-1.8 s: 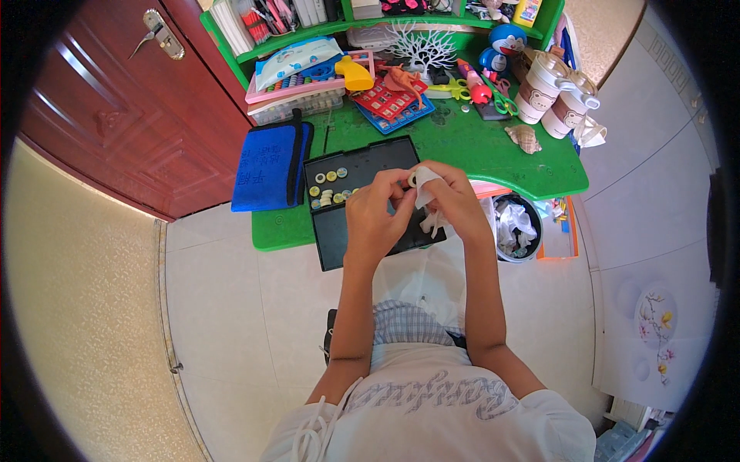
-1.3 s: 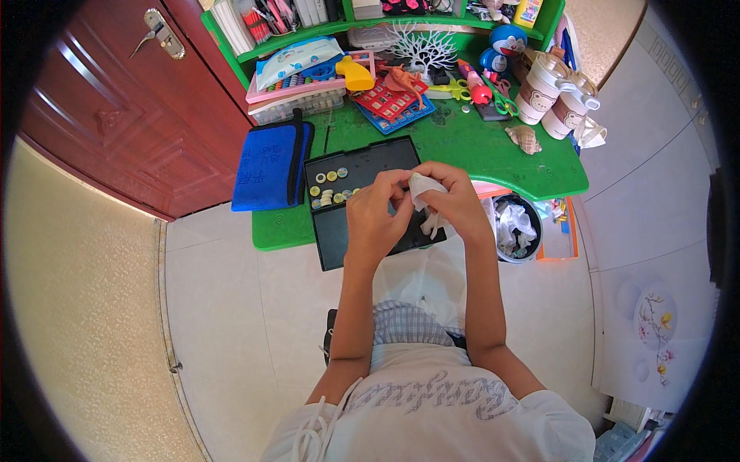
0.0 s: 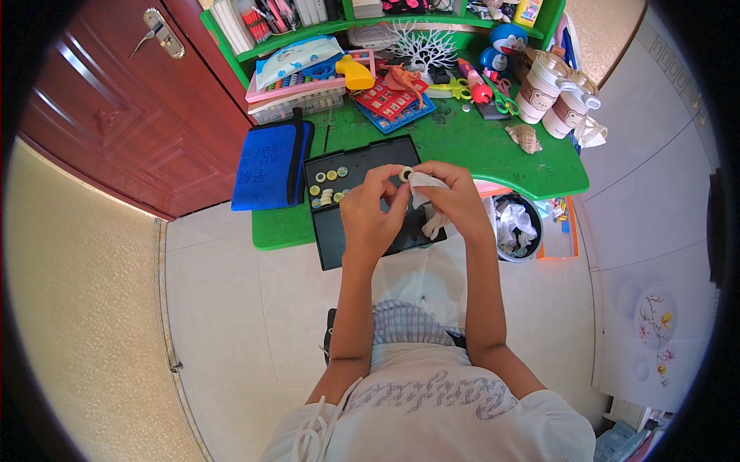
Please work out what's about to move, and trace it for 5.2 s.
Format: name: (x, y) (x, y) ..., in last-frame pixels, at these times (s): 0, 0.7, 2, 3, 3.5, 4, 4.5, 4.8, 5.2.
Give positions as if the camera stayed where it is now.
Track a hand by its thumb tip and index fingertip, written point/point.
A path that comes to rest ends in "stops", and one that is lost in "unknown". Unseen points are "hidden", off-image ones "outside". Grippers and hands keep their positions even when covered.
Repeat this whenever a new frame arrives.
right hand: (414, 187)/(410, 179) (421, 173)/(414, 177) (421, 186)/(413, 178) stops

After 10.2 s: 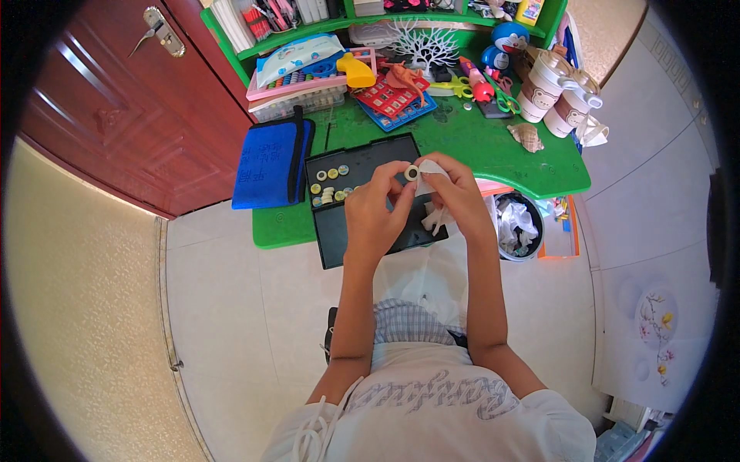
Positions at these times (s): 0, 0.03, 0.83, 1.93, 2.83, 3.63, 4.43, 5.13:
right hand: (425, 173)/(415, 171) (425, 174)/(415, 170) (416, 189)/(409, 166) (419, 181)/(410, 172) (424, 171)/(414, 171) (423, 175)/(413, 172) (418, 182)/(413, 173) (418, 181)/(412, 173)

